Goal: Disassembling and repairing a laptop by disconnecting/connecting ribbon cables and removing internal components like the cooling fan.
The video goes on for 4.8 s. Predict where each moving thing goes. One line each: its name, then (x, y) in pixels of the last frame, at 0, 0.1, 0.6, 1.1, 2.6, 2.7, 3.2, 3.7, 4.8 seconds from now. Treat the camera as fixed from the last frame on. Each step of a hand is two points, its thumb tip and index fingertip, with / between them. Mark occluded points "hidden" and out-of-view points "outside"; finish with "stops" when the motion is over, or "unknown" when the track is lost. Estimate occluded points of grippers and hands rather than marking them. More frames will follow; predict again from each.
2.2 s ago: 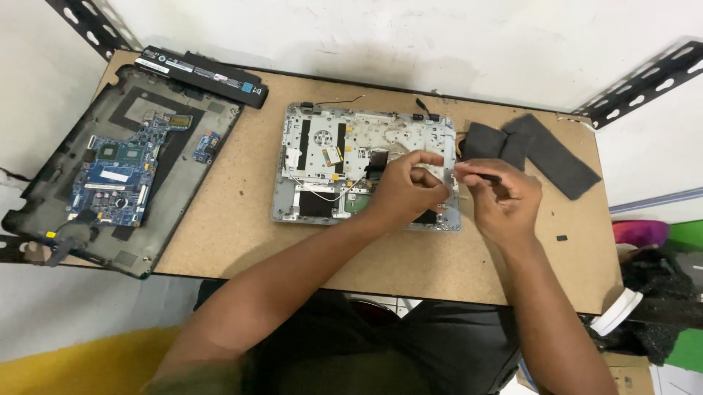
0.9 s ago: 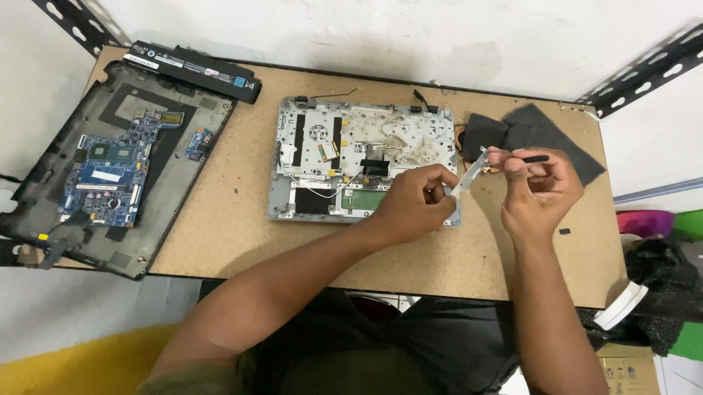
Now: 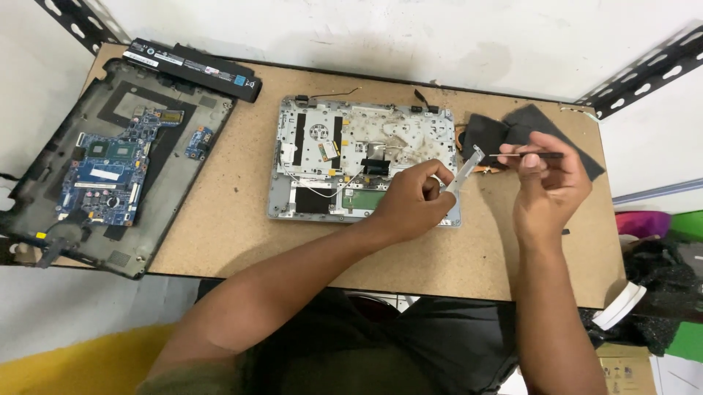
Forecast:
small black screwdriver: (527, 155) (527, 156) (526, 157) (524, 160) (519, 159) (519, 160) (511, 160) (511, 158) (523, 160)
left hand: (449, 198)/(450, 195) (448, 198)/(450, 197) (450, 200)/(449, 199) (451, 199)/(449, 200) (446, 197)/(455, 199) (448, 196)/(458, 196) (444, 194)/(456, 188) (442, 191)/(453, 183) (443, 181)/(440, 196)
right hand: (530, 155)/(533, 138) (527, 154)/(525, 144) (519, 158)/(519, 151) (516, 160)/(515, 155) (507, 157)/(499, 162) (506, 156)/(497, 157) (497, 154)/(495, 152) (498, 155)/(497, 148) (523, 161)/(526, 156)

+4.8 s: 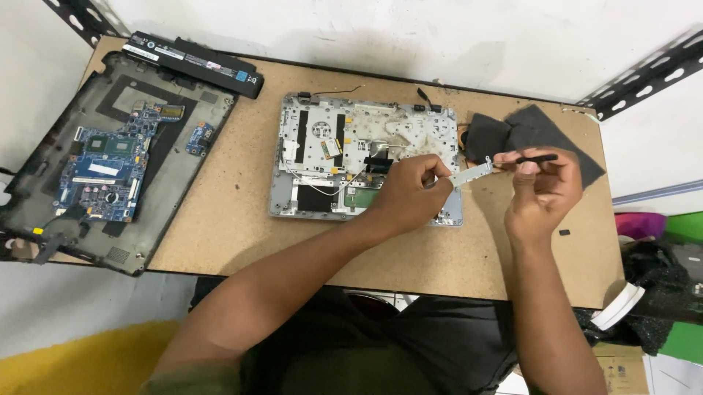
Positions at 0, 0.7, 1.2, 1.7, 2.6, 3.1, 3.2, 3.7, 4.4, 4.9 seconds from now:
small black screwdriver: (527, 160) (523, 155) (521, 157) (505, 161) (520, 162) (523, 159) (521, 156) (442, 104) (431, 124) (436, 123)
thin silver metal bracket: (470, 174) (469, 178) (471, 181) (471, 178) (454, 174) (474, 146) (461, 125) (308, 84) (289, 78) (298, 70)
left hand: (446, 180)/(443, 194) (447, 183)/(444, 194) (449, 184)/(445, 196) (450, 183)/(446, 193) (442, 176)/(429, 187) (448, 164)/(450, 170) (433, 141)/(437, 146) (326, 99)/(317, 94) (288, 88)/(291, 92) (299, 78)/(296, 101)
right hand: (527, 161)/(530, 156) (521, 159)/(524, 154) (519, 159)/(521, 158) (508, 161)/(507, 148) (529, 171)/(523, 161) (530, 155)/(518, 158) (527, 154)/(513, 154) (436, 105)/(434, 99) (428, 117)/(429, 110) (432, 113)/(437, 98)

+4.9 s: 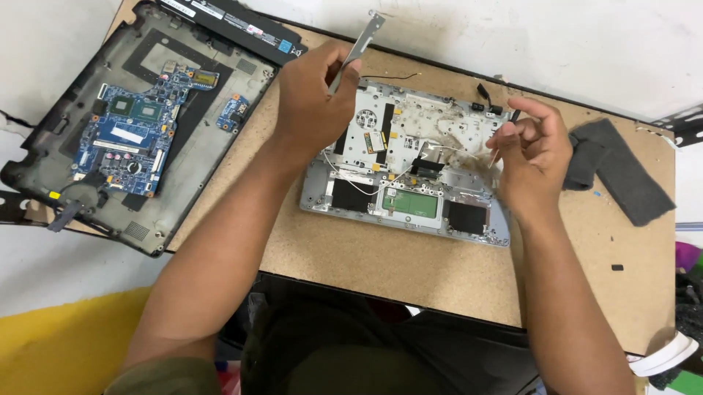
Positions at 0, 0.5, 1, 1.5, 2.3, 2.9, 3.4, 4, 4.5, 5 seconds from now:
small black screwdriver: (505, 132) (510, 125) (514, 120) (510, 124) (504, 120) (503, 120) (500, 123) (514, 121) (441, 166) (437, 175)
thin silver metal bracket: (357, 49) (320, 34) (328, 51) (340, 115) (303, 164) stops
left hand: (359, 60)/(350, 86) (332, 46)/(326, 73) (331, 63)/(343, 37) (315, 123)/(323, 135) (253, 119)/(257, 104) (189, 134)/(205, 132) (193, 132)/(210, 131) (227, 110)/(231, 106) (394, 143)/(397, 145) (393, 150)/(400, 156)
right hand: (505, 119)/(512, 103) (511, 122)/(508, 114) (515, 119)/(513, 113) (512, 121)/(512, 114) (508, 125)/(508, 118) (503, 128)/(503, 120) (501, 127)/(498, 122) (510, 123)/(516, 106) (468, 170)/(470, 164) (456, 187)/(463, 181)

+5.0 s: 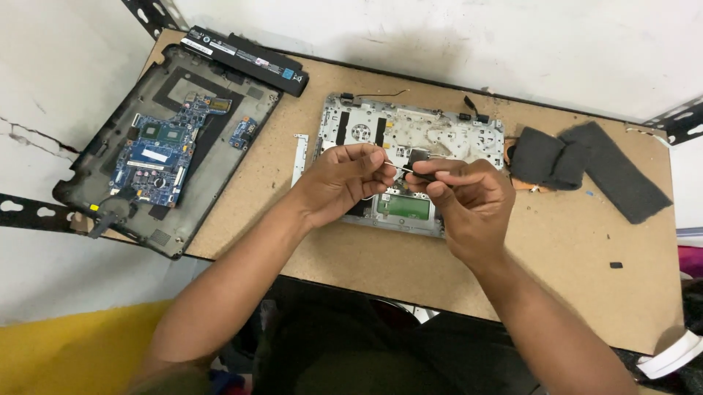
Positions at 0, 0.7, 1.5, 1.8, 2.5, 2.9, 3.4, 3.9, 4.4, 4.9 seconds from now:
small black screwdriver: (417, 173) (408, 171) (399, 180) (391, 185) (401, 180) (393, 198) (395, 203) (399, 192) (403, 187) (407, 124)
left hand: (380, 155)/(388, 161) (375, 151)/(381, 155) (348, 126)/(374, 132) (347, 126)/(382, 131) (348, 169)/(362, 125) (373, 200)/(400, 143) (374, 209)/(411, 154) (322, 121)/(326, 155) (327, 140)/(317, 169) (386, 118)/(391, 126)
right hand: (434, 183)/(442, 179) (414, 185)/(419, 177) (401, 187)/(408, 178) (389, 190)/(393, 184) (411, 181)/(407, 174) (383, 205)/(377, 190) (374, 210)/(374, 198) (388, 198)/(385, 194) (396, 190)/(394, 190) (391, 127)/(393, 127)

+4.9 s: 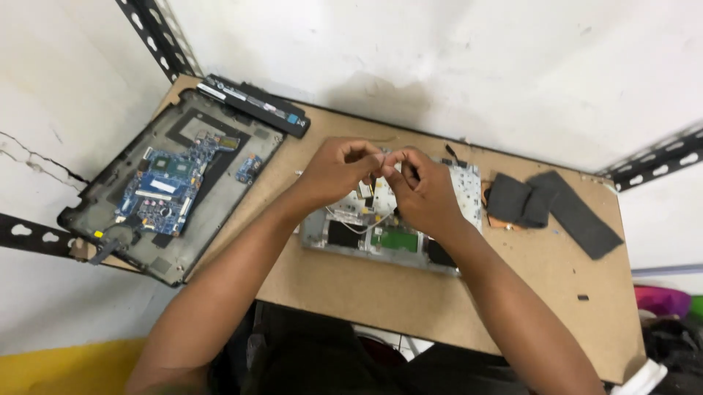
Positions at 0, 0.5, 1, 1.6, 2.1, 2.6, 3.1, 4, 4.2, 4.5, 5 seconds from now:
small black screwdriver: (400, 167) (378, 114) (372, 112) (357, 125) (353, 128) (350, 133) (349, 133) (353, 134) (353, 133) (351, 134) (347, 132)
left hand: (383, 161)/(386, 168) (356, 119)/(360, 124) (338, 130)/(342, 127) (333, 140)/(341, 140) (336, 141)/(342, 140) (337, 144)/(341, 143) stops
right hand: (386, 169)/(387, 169) (362, 124)/(364, 121) (382, 120)/(365, 100) (360, 131)/(348, 123) (353, 131)/(345, 123) (348, 137)/(339, 131) (348, 138)/(338, 135) (351, 135)/(344, 134) (351, 135)/(343, 133) (347, 136)/(342, 132) (345, 138)/(334, 134)

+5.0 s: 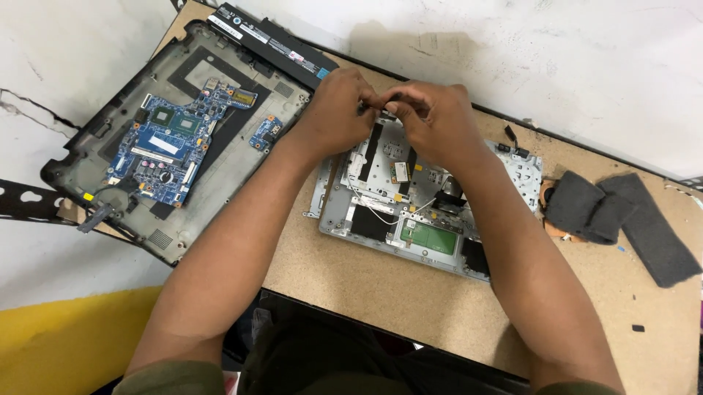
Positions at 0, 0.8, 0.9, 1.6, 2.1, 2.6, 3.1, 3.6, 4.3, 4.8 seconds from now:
small black screwdriver: (393, 101) (401, 105) (401, 107) (402, 101) (409, 98) stops
open silver laptop chassis: (433, 193) (441, 201) stops
left hand: (376, 110)/(382, 115) (378, 116)/(382, 124) (379, 118)/(383, 125) (389, 118)/(395, 116) (391, 116)/(384, 126) (394, 117)/(383, 124) (390, 117)/(385, 121) (391, 117)/(391, 119) (387, 124)/(387, 120) (383, 120)/(382, 124)
right hand: (389, 108)/(377, 102) (392, 113)/(385, 111) (393, 117)/(386, 117) (386, 113)/(393, 109) (382, 97)/(385, 99) (384, 104)/(402, 116) (381, 96)/(415, 111) (401, 100)/(390, 98) (394, 104)/(387, 94) (403, 105)/(385, 98)

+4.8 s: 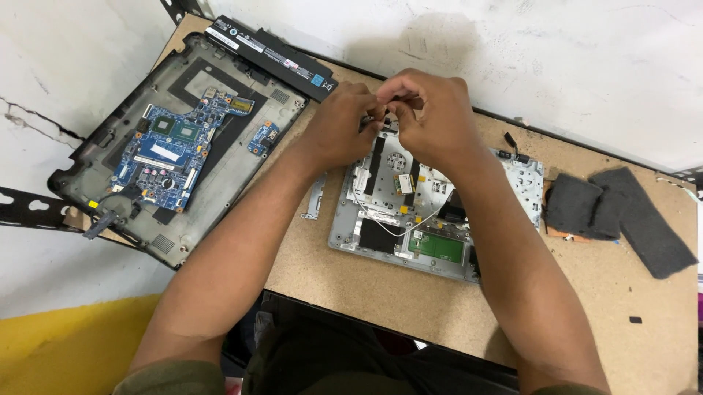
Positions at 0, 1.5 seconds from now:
small black screwdriver: (400, 101) (416, 104)
left hand: (377, 123)/(376, 127) (391, 119)/(383, 122)
right hand: (394, 108)/(376, 101) (414, 117)/(405, 106)

